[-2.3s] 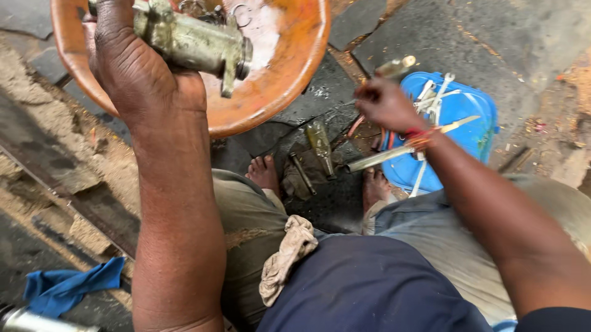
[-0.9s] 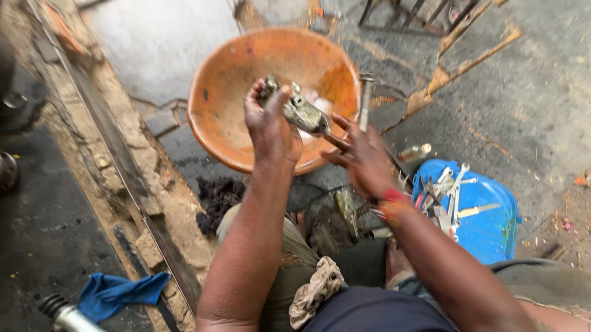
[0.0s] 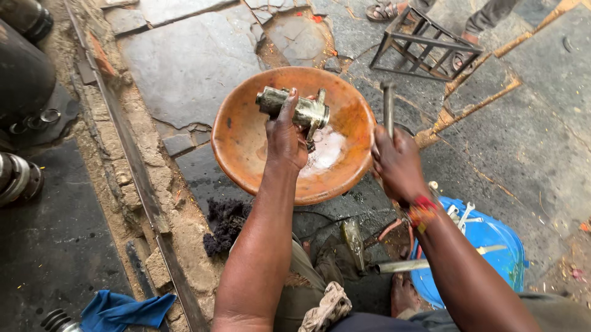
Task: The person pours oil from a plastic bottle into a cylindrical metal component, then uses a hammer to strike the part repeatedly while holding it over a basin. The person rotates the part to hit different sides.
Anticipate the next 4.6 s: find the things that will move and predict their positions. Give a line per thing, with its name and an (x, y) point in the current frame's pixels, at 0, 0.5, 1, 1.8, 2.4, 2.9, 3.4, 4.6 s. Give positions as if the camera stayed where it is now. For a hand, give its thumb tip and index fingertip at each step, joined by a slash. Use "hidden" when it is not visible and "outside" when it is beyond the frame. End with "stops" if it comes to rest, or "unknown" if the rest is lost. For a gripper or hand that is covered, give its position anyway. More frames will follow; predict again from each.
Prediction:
flanged metal cylinder: (295, 108) (293, 112) (294, 115) (284, 121) (291, 121) (297, 115) (290, 115) (282, 132)
long steel hex bolt: (389, 118) (361, 130) (329, 139) (328, 139) (327, 140) (332, 145) (391, 143) (351, 154)
left hand: (294, 96)/(298, 95) (276, 95)/(286, 90) (274, 96)/(283, 87) (270, 104)/(269, 90) (280, 102)/(270, 95) (280, 97)/(275, 97) (253, 101)/(278, 91) (238, 113)/(264, 103)
right hand: (376, 129)/(376, 140) (365, 152)/(361, 159) (330, 170)/(329, 178) (353, 181)/(356, 175) (328, 164)/(324, 176) (330, 165)/(329, 183) (368, 168)/(360, 173) (343, 161)/(341, 180)

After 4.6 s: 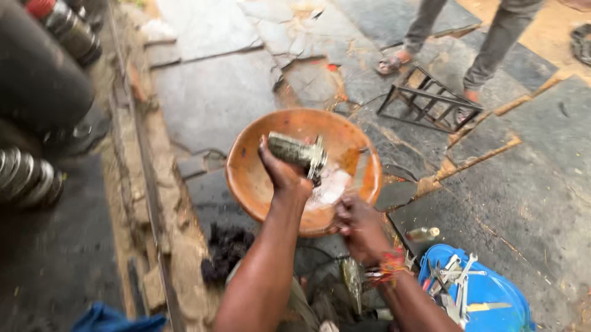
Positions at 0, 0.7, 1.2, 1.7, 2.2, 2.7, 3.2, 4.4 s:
flanged metal cylinder: (295, 152) (298, 144) (302, 146) (300, 149) (301, 150) (295, 150) (310, 158) (323, 148)
long steel hex bolt: (357, 177) (326, 163) (330, 156) (329, 166) (346, 171) (325, 167) (384, 179) hidden
left hand: (257, 131)/(281, 124) (267, 131)/(288, 126) (276, 129)/(294, 127) (276, 133)/(293, 134) (271, 131)/(294, 133) (269, 139)/(294, 137) (274, 138)/(299, 139) (310, 127)/(319, 132)
right hand: (348, 186)/(345, 203) (340, 184)/(342, 183) (333, 186)/(338, 186) (329, 188)/(331, 200) (329, 187)/(329, 205) (324, 195)/(332, 198) (353, 173)/(349, 161) (476, 212)/(464, 207)

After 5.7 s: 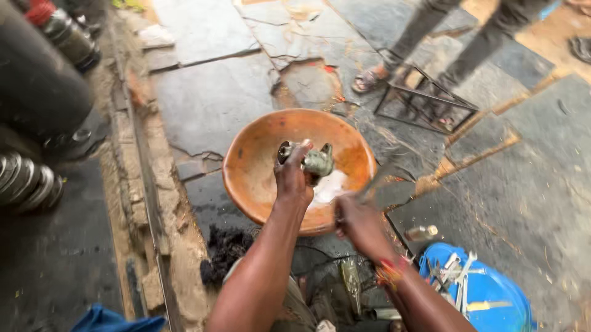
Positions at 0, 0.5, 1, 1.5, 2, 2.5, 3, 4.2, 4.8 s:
flanged metal cylinder: (307, 160) (299, 165) (299, 165) (305, 167) (307, 170) (307, 172) (305, 173) (297, 160) (302, 164)
long steel hex bolt: (374, 182) (367, 230) (374, 182) (505, 257) (393, 214) (344, 195) (346, 188) (385, 188) (382, 208)
left hand: (302, 133)/(298, 130) (292, 138)/(291, 135) (287, 139)/(289, 139) (290, 127)/(295, 137) (288, 128)/(298, 143) (295, 128)/(296, 140) (300, 133)/(296, 141) (281, 125)/(286, 136) (281, 124)/(286, 137)
right hand: (337, 181)/(337, 202) (328, 195)/(332, 190) (345, 195)/(343, 205) (431, 216)/(445, 207) (358, 203)/(361, 207) (353, 216)/(353, 217) (346, 203)/(351, 207) (376, 208)/(378, 224) (360, 212)/(359, 217)

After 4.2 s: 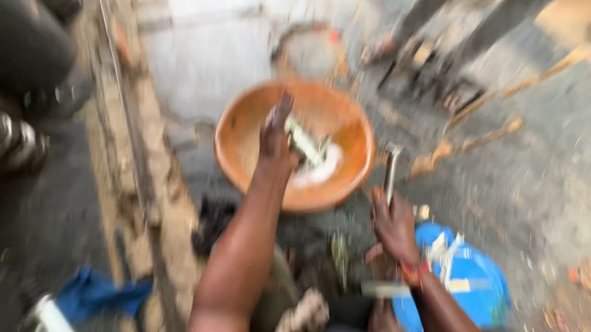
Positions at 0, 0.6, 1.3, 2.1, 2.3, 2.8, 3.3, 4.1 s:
flanged metal cylinder: (303, 140) (308, 144) (281, 133) (280, 130) (278, 131) (283, 130) (280, 131) (367, 166)
long steel hex bolt: (391, 177) (385, 197) (304, 177) (303, 173) (301, 173) (273, 179) (277, 177) (396, 196)
left hand: (289, 100)/(293, 114) (289, 99)/(294, 114) (251, 107)/(255, 111) (248, 106)/(256, 111) (246, 105)/(257, 112) (249, 106)/(259, 114) (246, 105)/(255, 112) (354, 124)/(362, 135)
right hand: (379, 197)/(379, 212) (363, 199)/(361, 204) (324, 187)/(320, 139) (321, 178)/(313, 134) (320, 177)/(309, 133) (296, 178)/(284, 136) (303, 177)/(295, 134) (404, 184)/(382, 195)

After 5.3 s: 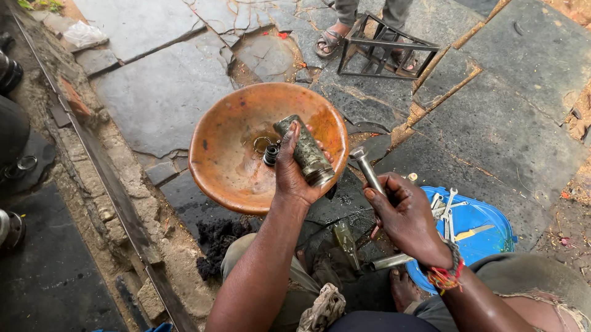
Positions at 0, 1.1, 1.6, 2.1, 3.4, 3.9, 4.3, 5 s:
flanged metal cylinder: (304, 150) (291, 150) (296, 145) (296, 147) (297, 157) (293, 157) (295, 154) (298, 136)
long steel hex bolt: (369, 175) hidden hidden hidden (514, 190) hidden hidden hidden
left hand: (294, 126)/(306, 128) (270, 125)/(299, 126) (274, 122)/(301, 123) (278, 123)/(300, 120) (272, 128)/(305, 131) (265, 130)/(302, 133) (271, 125)/(305, 130) (276, 124)/(306, 126)
right hand: (367, 194)/(365, 192) (417, 196)/(408, 193) (422, 191)/(415, 180) (400, 197)/(398, 187) (411, 202)/(403, 199) (422, 219)/(414, 199) (378, 223)/(380, 200) (415, 213)/(407, 188)

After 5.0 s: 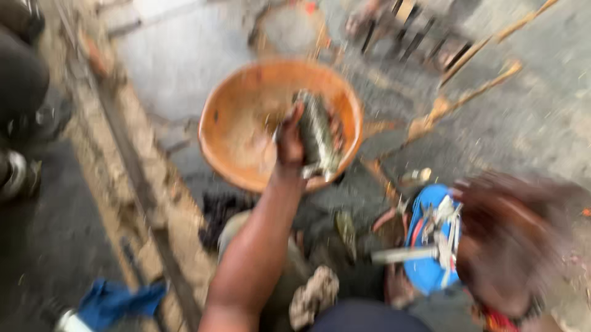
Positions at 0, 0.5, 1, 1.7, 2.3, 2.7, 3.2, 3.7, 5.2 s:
flanged metal cylinder: (316, 135) (332, 156) (342, 150) (327, 145) (330, 148) (336, 151) (349, 157) (356, 162) (379, 182)
long steel hex bolt: hidden (408, 195) (391, 192) (371, 189) hidden hidden hidden hidden hidden
left hand: (296, 121)/(325, 126) (320, 126)/(330, 125) (335, 134)/(323, 130) (318, 119)/(303, 122) (319, 125)/(308, 127) (324, 127)/(316, 130) (337, 130)/(332, 131) (346, 134)/(338, 134) (385, 159)/(376, 159)
right hand: (427, 225)/(422, 198) (401, 203)/(393, 208) (403, 222)/(402, 217) (377, 201)/(383, 195) (433, 263)/(434, 271) (432, 260)/(432, 271) (409, 206)/(403, 199) (379, 199)/(388, 184) (417, 189)/(400, 186)

